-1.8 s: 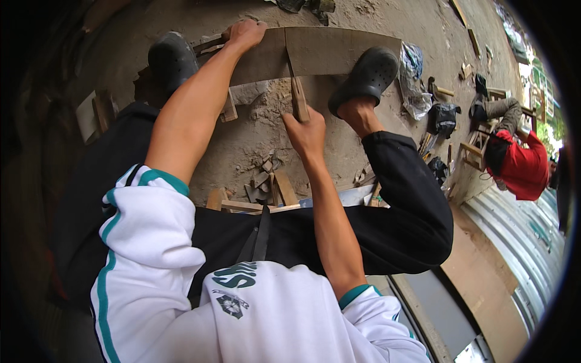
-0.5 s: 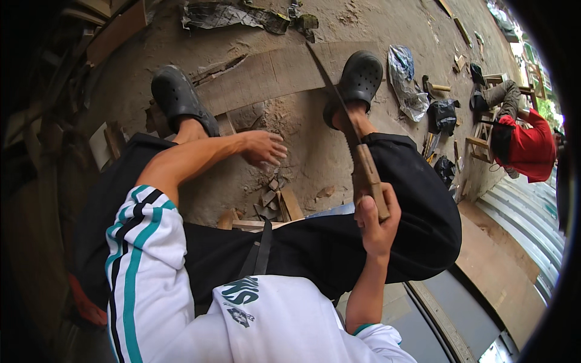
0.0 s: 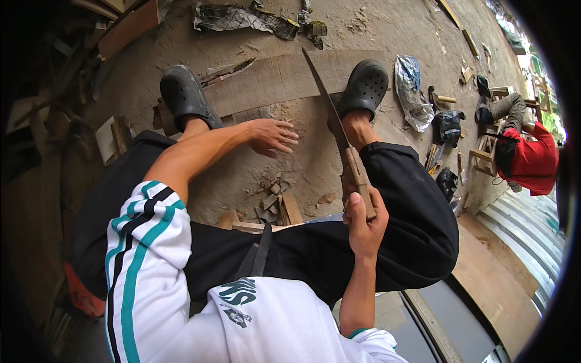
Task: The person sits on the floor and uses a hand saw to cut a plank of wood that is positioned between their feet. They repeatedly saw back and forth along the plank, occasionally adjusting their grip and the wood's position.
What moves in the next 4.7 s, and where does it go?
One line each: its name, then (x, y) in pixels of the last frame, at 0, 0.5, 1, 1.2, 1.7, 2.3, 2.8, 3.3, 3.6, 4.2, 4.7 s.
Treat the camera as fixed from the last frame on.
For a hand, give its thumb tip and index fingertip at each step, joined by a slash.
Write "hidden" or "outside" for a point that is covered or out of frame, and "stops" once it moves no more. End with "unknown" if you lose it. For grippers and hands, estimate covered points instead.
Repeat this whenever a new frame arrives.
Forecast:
hand saw with wooden handle: (344, 138) (311, 141) (305, 144) (298, 129) (307, 139) (303, 134) (299, 126) (288, 120) (299, 147) (296, 97) (298, 141)
thin wooden plank: (279, 77) (279, 77) (279, 77) (282, 78) (286, 80) (286, 80) (288, 81) (289, 82) (282, 83) (292, 83) (284, 83)
left hand: (279, 141)/(298, 134) (260, 72)/(256, 54) (269, 69)/(257, 52) (270, 72)/(250, 56) (273, 74)/(256, 55) (264, 81)/(256, 58) (266, 85)/(255, 61) (267, 82)/(255, 60) (263, 79)/(252, 58) (271, 83)/(258, 62) (264, 83)/(251, 63)
right hand: (354, 194)/(351, 192) (318, 184)/(323, 184) (308, 186)/(312, 195) (301, 162)/(306, 175) (312, 179)/(318, 192) (304, 164)/(311, 179) (291, 157)/(296, 168) (274, 157)/(282, 168) (296, 177)/(301, 184) (295, 126)/(297, 133) (297, 166)/(298, 171)

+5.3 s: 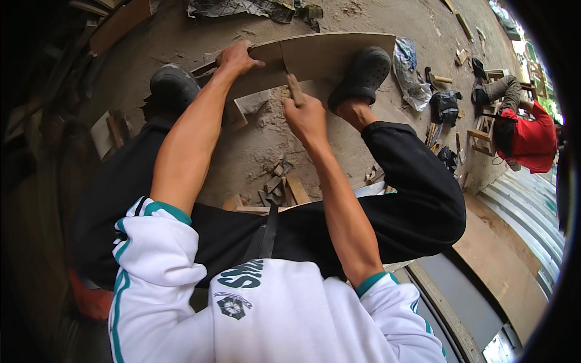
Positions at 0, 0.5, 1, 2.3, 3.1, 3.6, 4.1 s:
hand saw with wooden handle: (290, 77) (301, 130) (287, 80) (298, 133) (292, 114) (288, 91) (295, 132)
thin wooden plank: (283, 63) (272, 65) (281, 62) (272, 64) (275, 63) (279, 63) (270, 63)
right hand: (290, 110)/(292, 114) (303, 153)/(304, 155) (291, 119)/(295, 124) (299, 162)/(301, 167) (298, 145)/(299, 149) (294, 131)/(298, 137) (298, 156)/(300, 157)

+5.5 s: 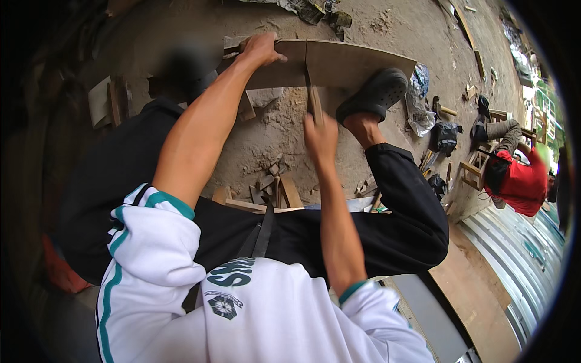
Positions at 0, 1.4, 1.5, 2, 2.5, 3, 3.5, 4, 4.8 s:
hand saw with wooden handle: (310, 86) (313, 77) (311, 87) (319, 113) (329, 141) (317, 94) (314, 105) (312, 139) (313, 120)
right hand: (310, 124)/(311, 132) (308, 115)/(310, 118) (306, 132)/(309, 134) (311, 150)/(317, 158) (319, 191)/(325, 189) (309, 120)/(311, 130) (311, 147)/(312, 155) (309, 165)/(310, 171) (311, 151)/(311, 157)

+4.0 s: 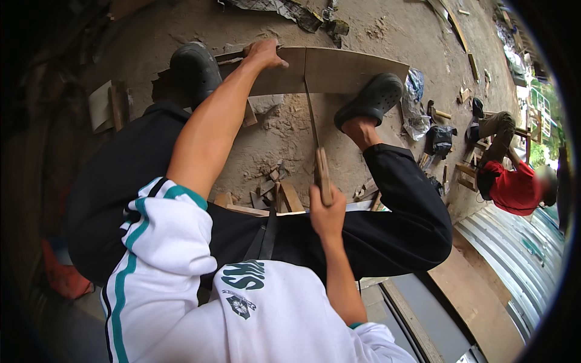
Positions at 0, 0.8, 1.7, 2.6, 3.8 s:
hand saw with wooden handle: (318, 145) (318, 127) (319, 145) (322, 100) (319, 94)
right hand: (314, 171)/(314, 176) (315, 157)/(315, 163) (314, 173)/(314, 177) (310, 135)/(309, 138) (303, 128)/(307, 119)

